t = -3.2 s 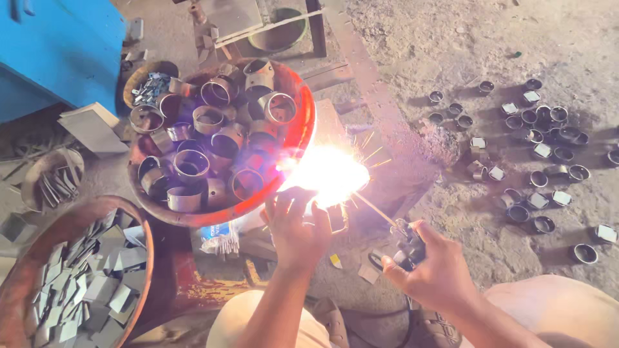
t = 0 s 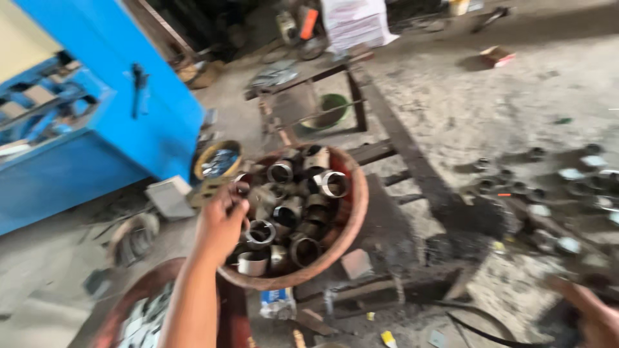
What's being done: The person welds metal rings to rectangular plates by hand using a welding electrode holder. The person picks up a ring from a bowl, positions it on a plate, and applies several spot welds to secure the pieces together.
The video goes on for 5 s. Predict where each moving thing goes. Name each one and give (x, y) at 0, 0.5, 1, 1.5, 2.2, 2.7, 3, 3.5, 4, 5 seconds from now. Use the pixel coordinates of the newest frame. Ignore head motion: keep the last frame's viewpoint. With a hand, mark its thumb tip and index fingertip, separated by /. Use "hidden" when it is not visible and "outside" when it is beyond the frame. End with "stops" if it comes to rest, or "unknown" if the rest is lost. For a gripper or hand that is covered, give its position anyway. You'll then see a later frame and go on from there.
welding electrode holder: hidden (521, 280) (519, 267) (513, 277) (507, 289) (497, 298) (495, 301) (489, 299) (485, 299) (456, 310)
metal ring: (238, 193) (393, 240) stops
small square metal plate: hidden hidden (348, 255) (348, 251) (391, 235) (390, 234) (389, 233) (389, 232) (391, 233) (398, 236)
stack of small metal plates: (356, 264) (356, 264) (358, 263) (349, 262) (387, 249) (383, 248) (385, 249) (384, 249) hidden hidden
left hand: (246, 205)/(246, 192) (389, 257)/(394, 248) (352, 270)/(342, 244) (347, 268)/(334, 254) (396, 253)/(376, 239) (394, 252)/(374, 237) (393, 251)/(380, 241) (392, 251)/(380, 241) (391, 248)/(382, 237) (365, 249)/(369, 231)

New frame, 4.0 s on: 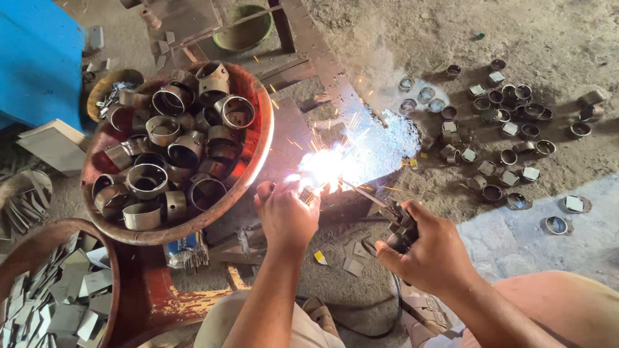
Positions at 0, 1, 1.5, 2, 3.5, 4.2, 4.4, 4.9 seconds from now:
welding electrode holder: (401, 232) (374, 246) (368, 246) (411, 229) (503, 205) (489, 197) (496, 195) (501, 190)
metal ring: (162, 130) (162, 130) (162, 130) (162, 130) (162, 130) (155, 124) (185, 137) (320, 174)
left hand: (316, 193)/(308, 181) (281, 197)/(283, 177) (283, 199)/(275, 186) (303, 202)/(284, 166) (258, 120)/(252, 110) (154, 139)/(150, 133) (176, 155)/(170, 150) (313, 194)/(313, 187)
right hand: (376, 246)/(397, 213) (356, 260)/(365, 228) (352, 265)/(362, 228) (379, 239)/(402, 222) (474, 197)/(493, 194) (456, 193)/(481, 186) (456, 193)/(480, 186) (455, 194)/(480, 181)

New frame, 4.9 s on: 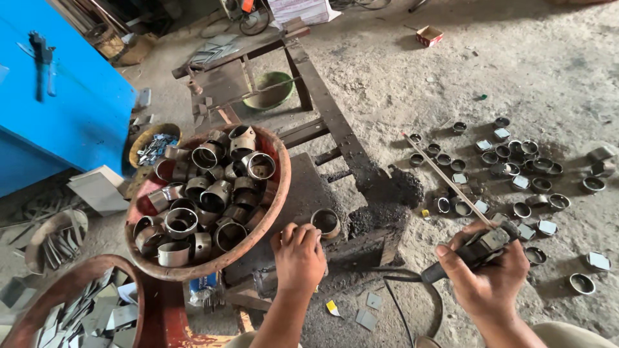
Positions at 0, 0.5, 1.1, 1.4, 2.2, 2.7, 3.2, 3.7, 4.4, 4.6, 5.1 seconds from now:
welding electrode holder: (484, 246) (467, 244) (466, 244) (465, 242) (458, 244) (454, 244) (436, 250) (412, 261) (409, 263) (411, 263) (404, 260)
small square metal plate: hidden hidden hidden (285, 238) (294, 227) (320, 223) stops
stack of small metal plates: hidden hidden hidden (286, 247) (281, 244) (307, 239) (307, 238) (312, 239) stops
left hand: (317, 240)/(317, 233) (315, 238)/(315, 229) (302, 240)/(301, 221) (287, 258)/(273, 225) (294, 241)/(281, 230) (325, 240)/(303, 224) (324, 240)/(305, 222) (322, 241)/(315, 230) stops
right hand: (443, 248)/(465, 236) (429, 247)/(448, 238) (428, 249)/(447, 239) (427, 249)/(447, 238) (422, 250)/(443, 236) (419, 251)/(441, 236) (407, 260)/(426, 244) (391, 282)/(411, 271) (386, 281)/(403, 271) (388, 281)/(404, 269) (379, 276)/(394, 259)

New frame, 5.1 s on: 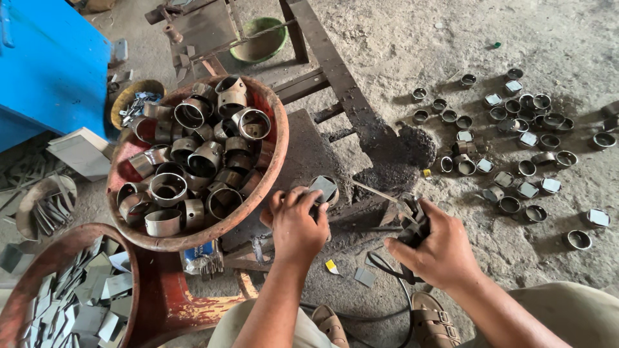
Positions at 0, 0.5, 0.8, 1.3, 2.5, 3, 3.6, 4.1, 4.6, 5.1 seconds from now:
welding electrode holder: (413, 226) (412, 237) (411, 238) (410, 237) (417, 229) (420, 230) (391, 245) (383, 250) (379, 247) (378, 249)
left hand: (324, 208)/(319, 197) (328, 213)/(319, 197) (328, 214)/(319, 197) (327, 215)/(319, 197) (326, 216)/(318, 189) (328, 217)/(313, 190) (302, 216)/(288, 187) (289, 216)/(282, 197) (277, 219)/(271, 206) (275, 219)/(267, 203)
right hand: (387, 243)/(403, 225) (389, 254)/(409, 234) (389, 254)/(405, 233) (389, 254)/(405, 233) (394, 246)/(414, 235) (396, 246)/(415, 233) (370, 261)/(388, 243) (362, 266)/(374, 235) (358, 267)/(374, 231) (355, 264)/(370, 241)

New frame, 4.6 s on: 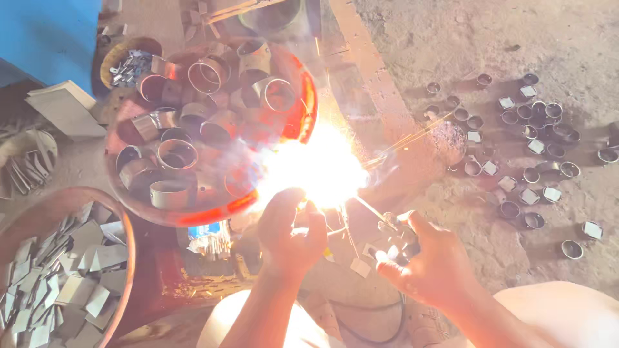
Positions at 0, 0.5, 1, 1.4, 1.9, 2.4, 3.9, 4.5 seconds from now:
welding electrode holder: (404, 242) (403, 243) (401, 243) (415, 238) (469, 203) (427, 232) (419, 233) (446, 213)
left hand: (308, 203)/(305, 188) (309, 202)/(305, 185) (305, 206)/(299, 195) (305, 204)/(301, 185) (364, 207)/(349, 153) (277, 203)/(272, 183) (282, 214)/(277, 195) (286, 198)/(279, 183)
right hand: (380, 260)/(399, 225) (379, 256)/(396, 235) (377, 260)/(395, 222) (389, 248)/(405, 234) (432, 212)/(456, 209) (406, 251)/(419, 229) (395, 258)/(415, 228) (419, 224)/(440, 211)

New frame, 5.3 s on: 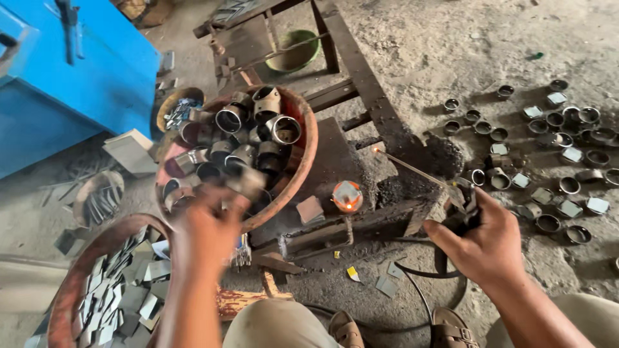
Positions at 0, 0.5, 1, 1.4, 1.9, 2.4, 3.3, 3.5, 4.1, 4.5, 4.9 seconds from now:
welding electrode holder: (462, 208) (476, 211) (545, 188) (531, 194) (509, 200) (498, 200) (475, 210) (469, 213) (459, 229) (446, 238) (437, 240)
metal ring: (247, 182) (330, 192) (389, 155) (337, 173) (345, 188) (348, 198) stops
small square metal plate: (309, 209) (309, 209) (309, 209) (309, 209) (309, 209) (309, 209) (305, 212) (307, 214) (349, 194) stops
stack of small metal plates: (310, 212) (310, 212) (310, 212) (310, 212) (310, 212) (310, 212) (295, 225) (296, 227) (333, 213) stops
left hand: (246, 201)/(237, 197) (327, 198)/(320, 204) (364, 165)/(361, 165) (312, 185)/(319, 185) (323, 193)/(332, 195) (328, 204)/(319, 208) (301, 225)/(291, 214) (303, 224)/(290, 213) (346, 209)/(331, 194) (348, 214)/(330, 199) (347, 215)/(330, 198)
right hand: (430, 225)/(452, 222) (444, 222)/(464, 215) (492, 196)/(516, 194) (489, 202)/(512, 194) (471, 209)/(494, 201) (462, 211)/(480, 198) (442, 227)/(461, 213) (439, 230)/(460, 221) (432, 246)/(450, 233) (422, 253)/(441, 244) (413, 257)/(430, 243)

